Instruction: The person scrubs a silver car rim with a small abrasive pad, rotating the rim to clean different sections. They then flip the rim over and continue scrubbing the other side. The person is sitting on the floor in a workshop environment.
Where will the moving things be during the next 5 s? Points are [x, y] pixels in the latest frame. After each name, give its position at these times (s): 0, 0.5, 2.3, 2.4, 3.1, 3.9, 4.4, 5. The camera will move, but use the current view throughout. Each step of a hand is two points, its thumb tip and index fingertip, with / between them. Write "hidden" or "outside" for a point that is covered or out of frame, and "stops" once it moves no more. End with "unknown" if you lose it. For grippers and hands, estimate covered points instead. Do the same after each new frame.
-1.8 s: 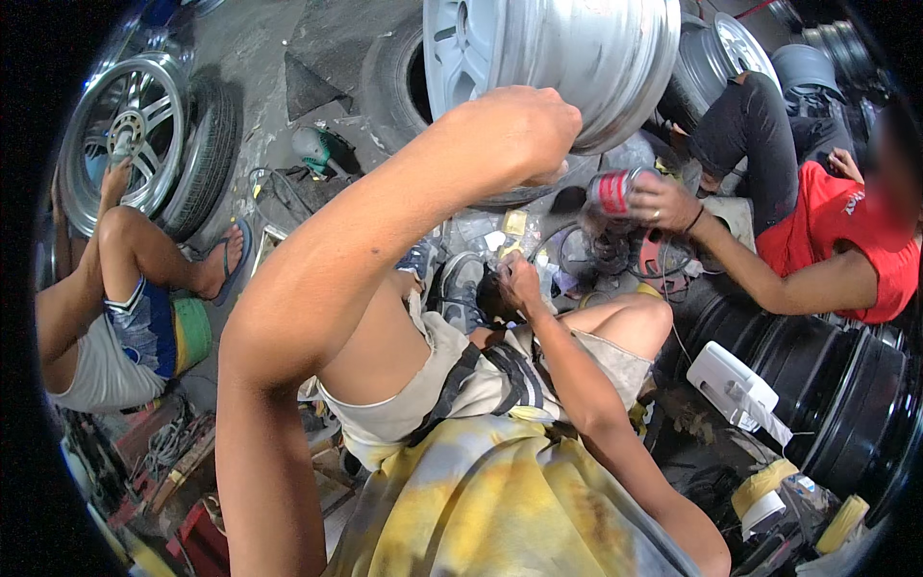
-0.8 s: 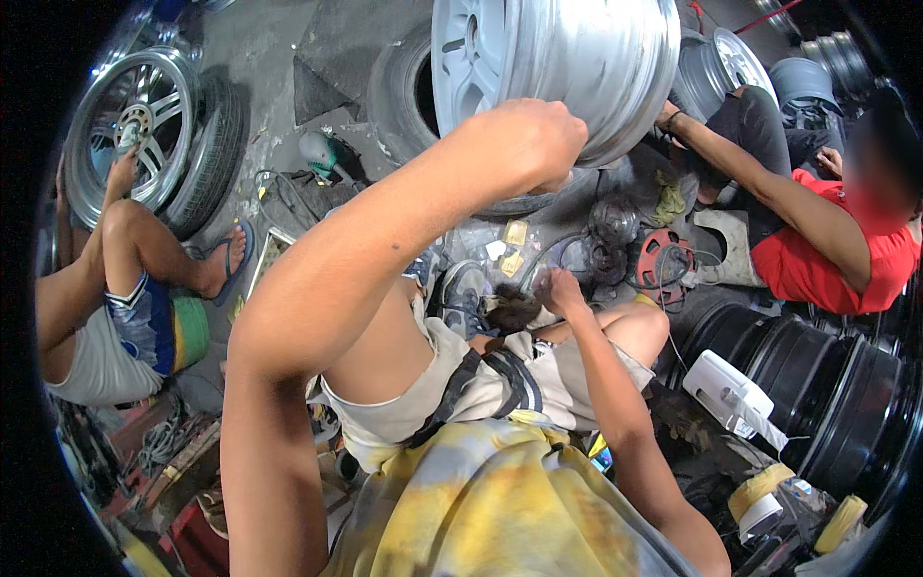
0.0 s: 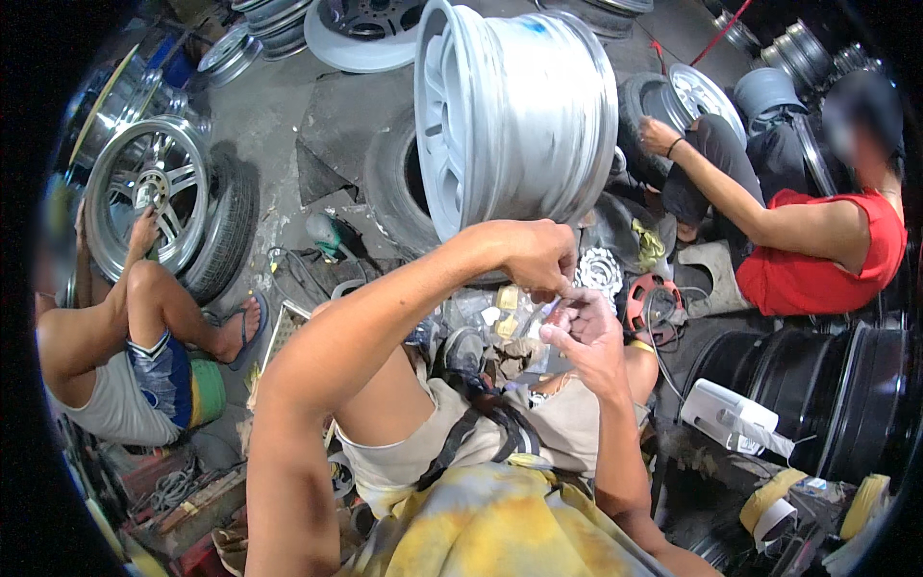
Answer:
small abrasive pad: [565, 300] [585, 292] [587, 109] [587, 99] [583, 93] [572, 87] [583, 133] [581, 104]
left hand: [568, 298]/[551, 294] [584, 291]/[578, 284] [457, 18]/[440, 29] [457, 17]/[440, 30] [456, 17]/[438, 28] stops
right hand: [545, 330]/[561, 292] [568, 319]/[581, 294] [587, 133]/[586, 108] [587, 126]/[586, 100] [586, 122]/[582, 96] [581, 121]/[573, 92] [585, 154]/[586, 123] [584, 132]/[583, 106]

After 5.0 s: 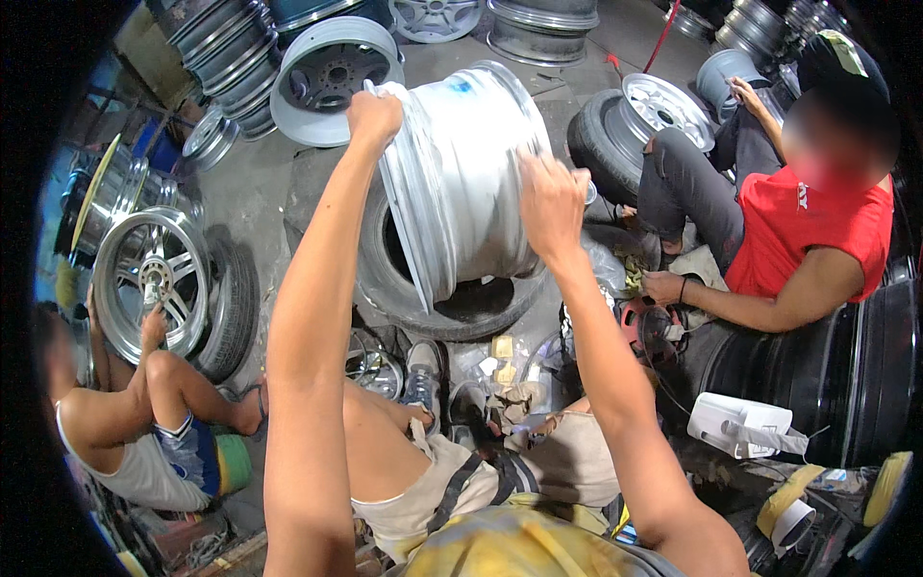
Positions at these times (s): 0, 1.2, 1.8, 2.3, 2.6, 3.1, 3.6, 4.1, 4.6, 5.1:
small abrasive pad: [524, 153] [525, 178] [512, 162] [523, 168] [532, 176] [519, 141] [520, 153] [520, 141] [521, 122] [521, 169]
right hand: [532, 180]/[525, 155] [537, 196]/[527, 170] [540, 195]/[519, 165] [546, 189]/[522, 161] [554, 199]/[531, 167] [538, 173]/[519, 142] [534, 174]/[521, 146] [532, 166]/[519, 138] [527, 150]/[518, 127] [529, 186]/[522, 159]

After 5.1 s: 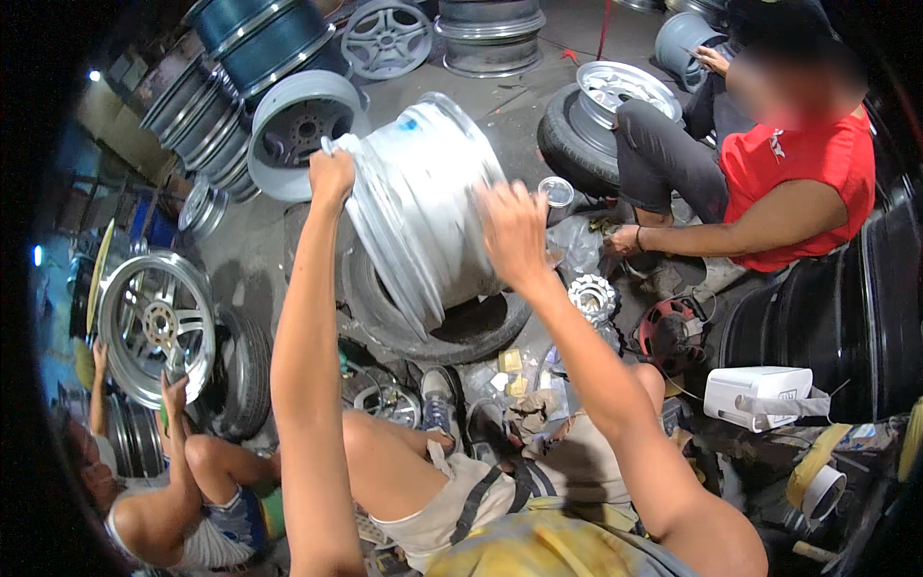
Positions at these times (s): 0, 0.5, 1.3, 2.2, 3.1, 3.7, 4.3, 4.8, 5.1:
small abrasive pad: [480, 190] [496, 233] [522, 255] [464, 161] [484, 193] [464, 162] [469, 154] [478, 184] [465, 159]
left hand: [340, 145]/[335, 158] [339, 145]/[328, 156] [458, 209]/[448, 163] [348, 144]/[340, 160] [351, 144]/[345, 158] [348, 145]/[342, 159] [356, 142]/[354, 156] [354, 144]/[349, 156] [348, 147]/[343, 159]
right hand: [492, 205]/[479, 181] [509, 247]/[495, 229] [526, 264]/[526, 256] [468, 185]/[462, 166] [487, 204]/[480, 187] [475, 186]/[465, 166] [473, 175]/[469, 158] [484, 194]/[478, 177] [469, 177]/[465, 161]

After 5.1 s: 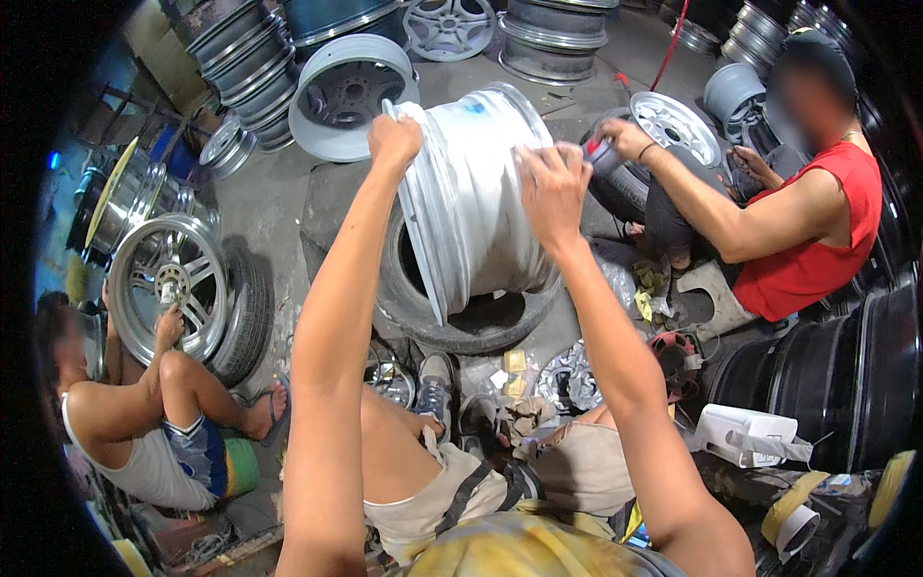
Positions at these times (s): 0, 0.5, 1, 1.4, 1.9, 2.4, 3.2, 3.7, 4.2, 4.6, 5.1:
small abrasive pad: [522, 153] [535, 196] [541, 219] [541, 195] [537, 154] [538, 174] [531, 163] [564, 208] [541, 159] [531, 153] [532, 160]
right hand: [523, 171]/[522, 155] [534, 207]/[531, 189] [546, 224]/[545, 211] [538, 196]/[542, 191] [538, 160]/[540, 159] [539, 176]/[540, 175] [530, 167]/[531, 163] [561, 205]/[559, 199] [541, 163]/[541, 158] [537, 164]/[532, 154] [542, 168]/[530, 155]

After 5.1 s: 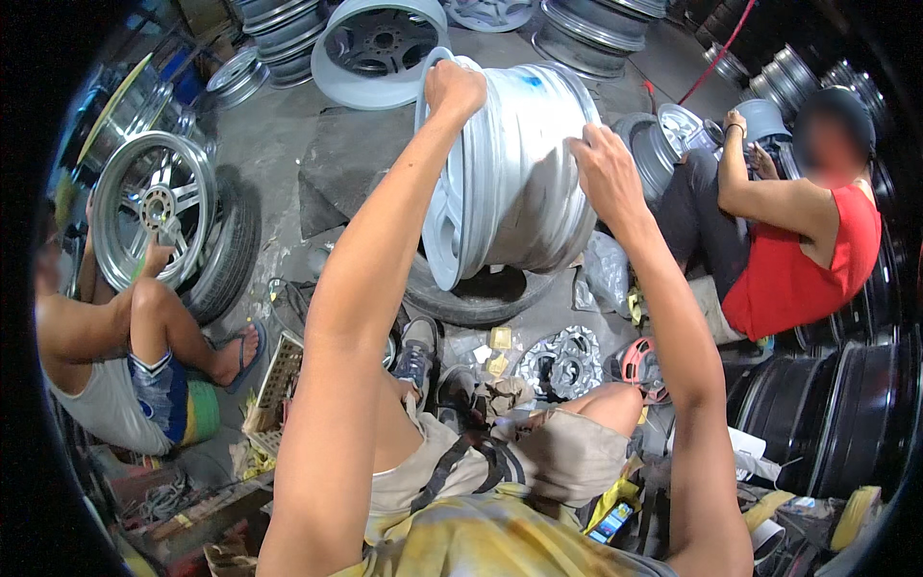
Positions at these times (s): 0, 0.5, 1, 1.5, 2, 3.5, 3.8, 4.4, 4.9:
small abrasive pad: [574, 144] [583, 126] [583, 129] [578, 185] [581, 157] [583, 131] [570, 255] [494, 398] [489, 394]
silver car rim with blue mark: [509, 169] [515, 171] [520, 171] [514, 168] [515, 168] [520, 174] [511, 175] [529, 189] [531, 190]
left hand: [467, 70]/[454, 78] [467, 71]/[453, 79] [463, 69]/[447, 78] [458, 69]/[443, 78] [461, 72]/[446, 80] [460, 67]/[443, 75] [453, 54]/[431, 54] [501, 95]/[516, 80] [548, 145]/[553, 98]
right hand: [583, 154]/[573, 139] [583, 130]/[582, 128] [584, 133]/[584, 132] [581, 179]/[578, 175] [581, 156]/[580, 152] [581, 135]/[579, 130] [568, 265]/[571, 253] [488, 399]/[491, 399] [483, 398]/[485, 398]

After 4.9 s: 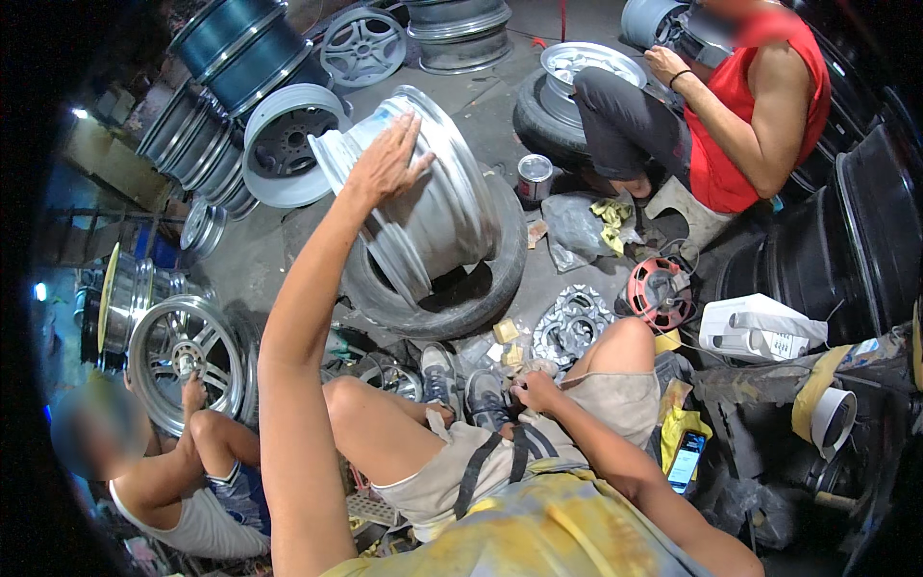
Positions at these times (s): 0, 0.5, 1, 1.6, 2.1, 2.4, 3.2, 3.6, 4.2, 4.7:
small abrasive pad: [518, 385] [517, 382] [533, 350] hidden hidden hidden [481, 172] [439, 140] [425, 120] [512, 302]
left hand: [429, 154]/[413, 116] [453, 213]/[445, 168] [480, 268]/[462, 270] [405, 222]/[396, 226] [391, 221]/[385, 224] [352, 204]/[353, 212] [353, 182]/[375, 190] [359, 179]/[387, 202] [349, 177]/[382, 186] [349, 180]/[373, 195]
right hand: [513, 390]/[517, 391] [512, 390]/[518, 387] [534, 351]/[536, 348] [519, 390]/[520, 389] [518, 389]/[511, 379] [519, 387]/[516, 381] [482, 186]/[474, 168] [443, 156]/[441, 140] [431, 132]/[432, 119] [510, 309]/[509, 300]

